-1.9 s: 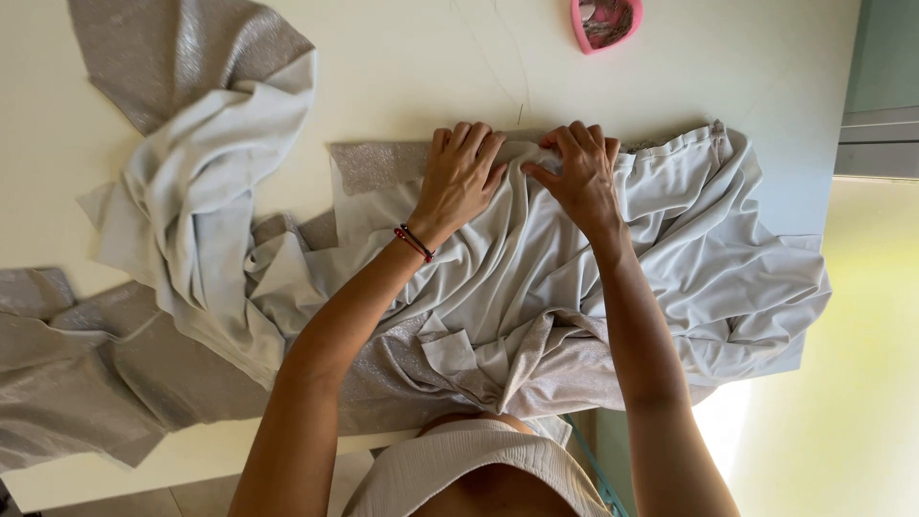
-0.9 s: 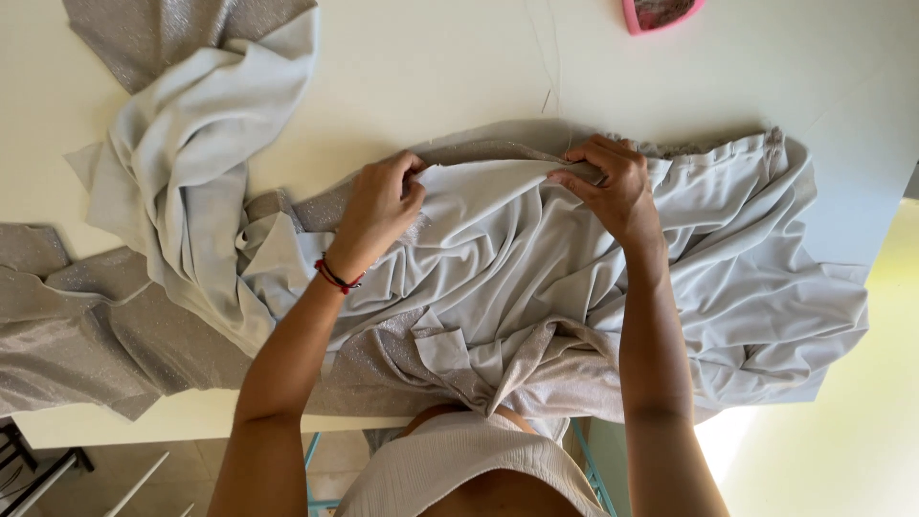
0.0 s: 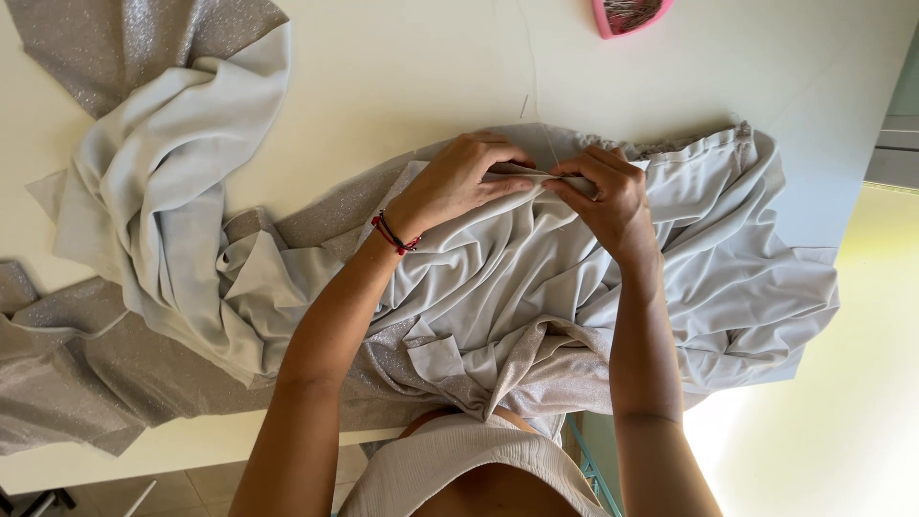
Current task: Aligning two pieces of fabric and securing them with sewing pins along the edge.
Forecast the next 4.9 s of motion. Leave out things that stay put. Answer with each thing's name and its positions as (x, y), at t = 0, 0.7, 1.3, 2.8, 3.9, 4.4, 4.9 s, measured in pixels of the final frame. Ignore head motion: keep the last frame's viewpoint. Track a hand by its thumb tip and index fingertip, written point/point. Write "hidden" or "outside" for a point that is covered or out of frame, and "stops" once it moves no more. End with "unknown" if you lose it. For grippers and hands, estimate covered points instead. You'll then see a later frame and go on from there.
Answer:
light grey and glittery taupe fabric garment: (538, 273) (549, 257) (556, 258) (556, 265) (564, 269) stops
metal sewing pin: hidden hidden hidden (653, 10) (513, 172) stops
left hand: (532, 189)/(534, 169) (510, 165)/(513, 164) (512, 158)/(503, 165) (510, 159)/(500, 167) (508, 154)/(511, 154) (511, 160)/(511, 161) (510, 156)/(515, 161)
right hand: (547, 180)/(553, 173) (535, 142)/(535, 143) unknown

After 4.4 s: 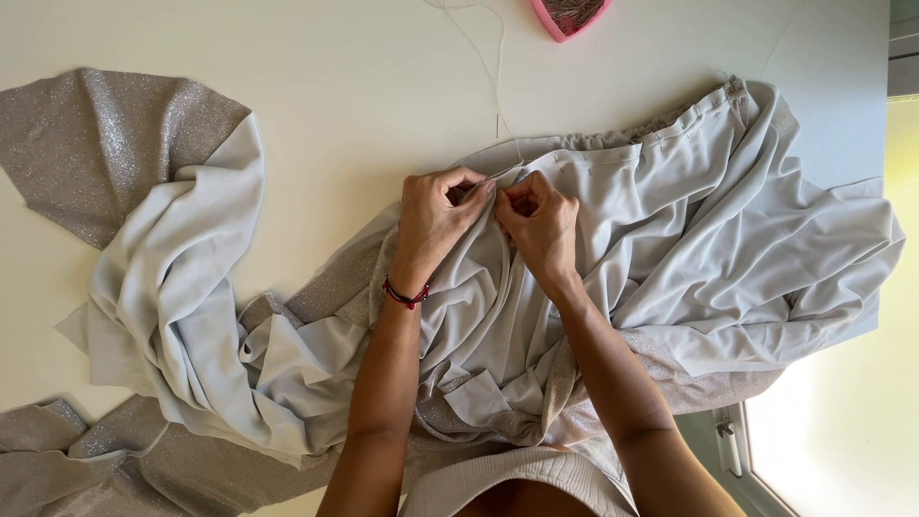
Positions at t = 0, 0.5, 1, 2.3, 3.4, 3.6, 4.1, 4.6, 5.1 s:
left hand: (492, 184)/(493, 185) (491, 180)/(497, 183) (494, 178)/(504, 181) (498, 187)/(502, 184) (506, 176)/(513, 170) (505, 178)/(511, 168) (517, 188)/(507, 172) (515, 189)/(510, 169) (506, 189)/(526, 192)
right hand: (500, 195)/(506, 204) (505, 194)/(509, 201) (517, 193)/(533, 174) (537, 183)/(547, 160) (531, 189)/(529, 180) (532, 193)/(525, 176) (575, 36)/(576, 34) unknown

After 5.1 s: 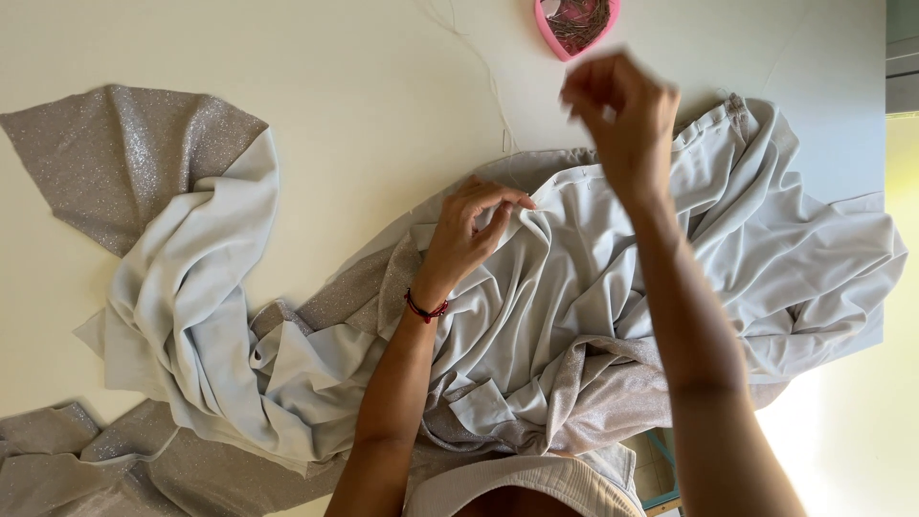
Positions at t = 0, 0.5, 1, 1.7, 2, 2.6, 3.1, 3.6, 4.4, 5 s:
light grey and glittery taupe fabric garment: (582, 294) (595, 297) (594, 297) (594, 296) (594, 295) (594, 295) (593, 296) (577, 297) (562, 290) (557, 290)
metal sewing pin: (564, 95) (526, 213) (527, 204) (524, 210) (522, 207) (514, 211) (515, 211) hidden hidden hidden
left hand: (511, 202)/(530, 206) (529, 200)/(537, 195) (519, 201)/(535, 190) (510, 204)/(535, 188) (508, 204)/(536, 189) (518, 197)/(532, 191) (513, 199)/(528, 173) (510, 204)/(520, 167) (425, 247)/(420, 240) (478, 207)/(474, 213)
right hand: (566, 97)/(567, 92) (528, 225)/(533, 213) (536, 210)/(540, 208) (521, 218)/(523, 225) (519, 216)/(519, 224) (511, 220)/(513, 222) (512, 217)/(515, 222) (505, 220)/(522, 171) (513, 198)/(516, 194) (507, 196)/(503, 191)

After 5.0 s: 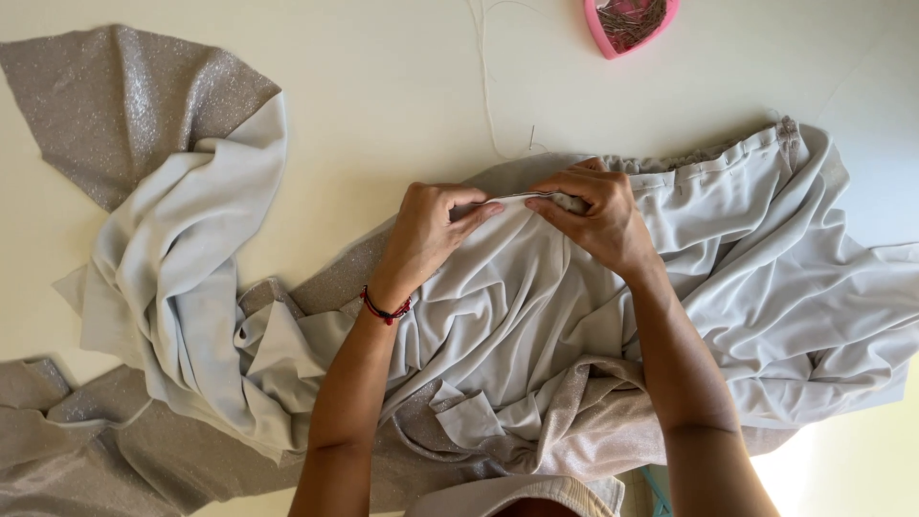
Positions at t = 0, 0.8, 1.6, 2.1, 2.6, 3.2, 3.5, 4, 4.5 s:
light grey and glittery taupe fabric garment: (574, 309) (574, 321) (572, 325) (559, 323) (567, 315) (561, 316) (560, 322) (561, 320) (574, 321)
metal sewing pin: hidden hidden hidden hidden hidden outside (612, 85) (505, 199) (495, 199)
left hand: (499, 210)/(494, 216) (488, 194)/(467, 216) (487, 194)/(479, 203) (486, 192)/(474, 206) (486, 189)/(479, 192) (487, 190)/(482, 195) (486, 191)/(473, 204) (483, 192)/(482, 189) (485, 196)/(485, 197)
right hand: (532, 202)/(529, 196) (635, 18)/(645, 9) (643, 5)/outside unknown

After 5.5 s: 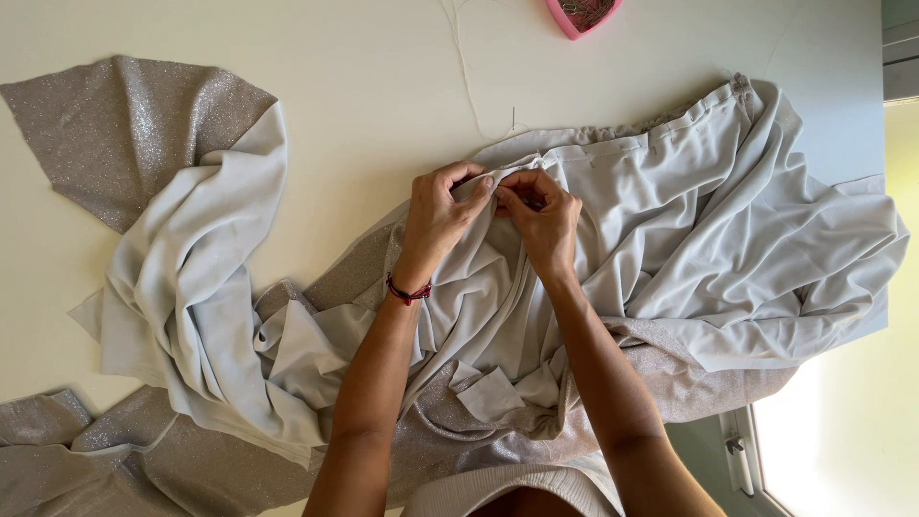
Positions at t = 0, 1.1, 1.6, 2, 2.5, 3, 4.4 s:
light grey and glittery taupe fabric garment: (582, 280) (562, 288) (558, 286) (564, 284) (558, 286) (562, 288) (567, 286)
left hand: (487, 182)/(492, 184) (459, 189)/(461, 191) (455, 189)/(462, 184) (456, 185)/(452, 201) (456, 186)/(453, 201) (455, 185)/(454, 200) (456, 185)/(462, 185)
right hand: (496, 189)/(501, 188) (489, 175)/(498, 169) (490, 171)/(494, 168) (588, 11)/outside outside outside (479, 204)/(481, 207)

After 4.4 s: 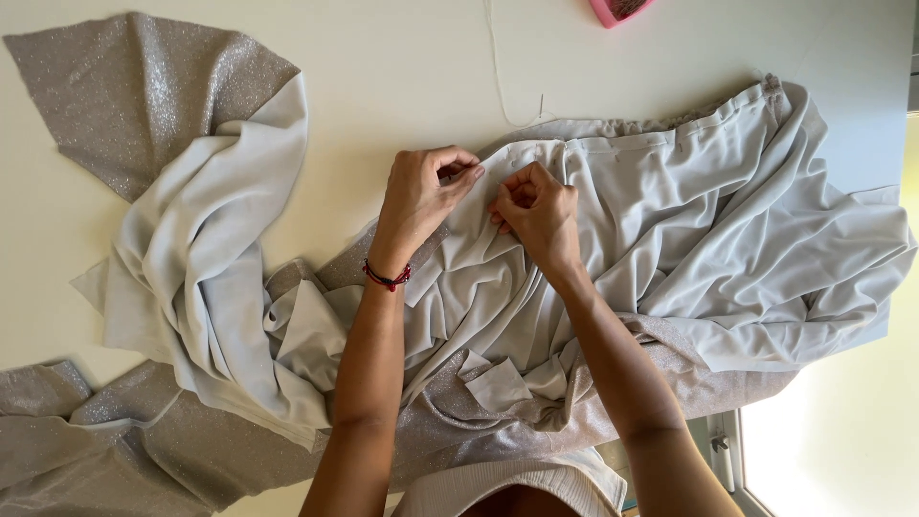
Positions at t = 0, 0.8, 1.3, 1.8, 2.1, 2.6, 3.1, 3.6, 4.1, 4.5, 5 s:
metal sewing pin: (491, 203) (499, 181) hidden hidden hidden hidden hidden hidden hidden hidden hidden
metal sewing pin: hidden hidden hidden hidden hidden outside (489, 180) (468, 201) (466, 194) (469, 200) hidden
left hand: (481, 171)/(487, 172) (496, 179)/(498, 181) (472, 167)/(475, 176) (470, 175)/(451, 197) (467, 185)/(464, 195) (465, 185)/(465, 185) (456, 185)/(463, 181) (459, 187)/(463, 180) (466, 188)/(467, 185) (458, 191)/(462, 171) (461, 207)/(473, 178)
right hand: (501, 193)/(503, 195) (504, 183)/(501, 189) outside outside outside outside (492, 187)/(494, 175) (469, 208)/(487, 193) (470, 201)/(492, 193) (472, 204)/(505, 207) (467, 205)/(500, 184)

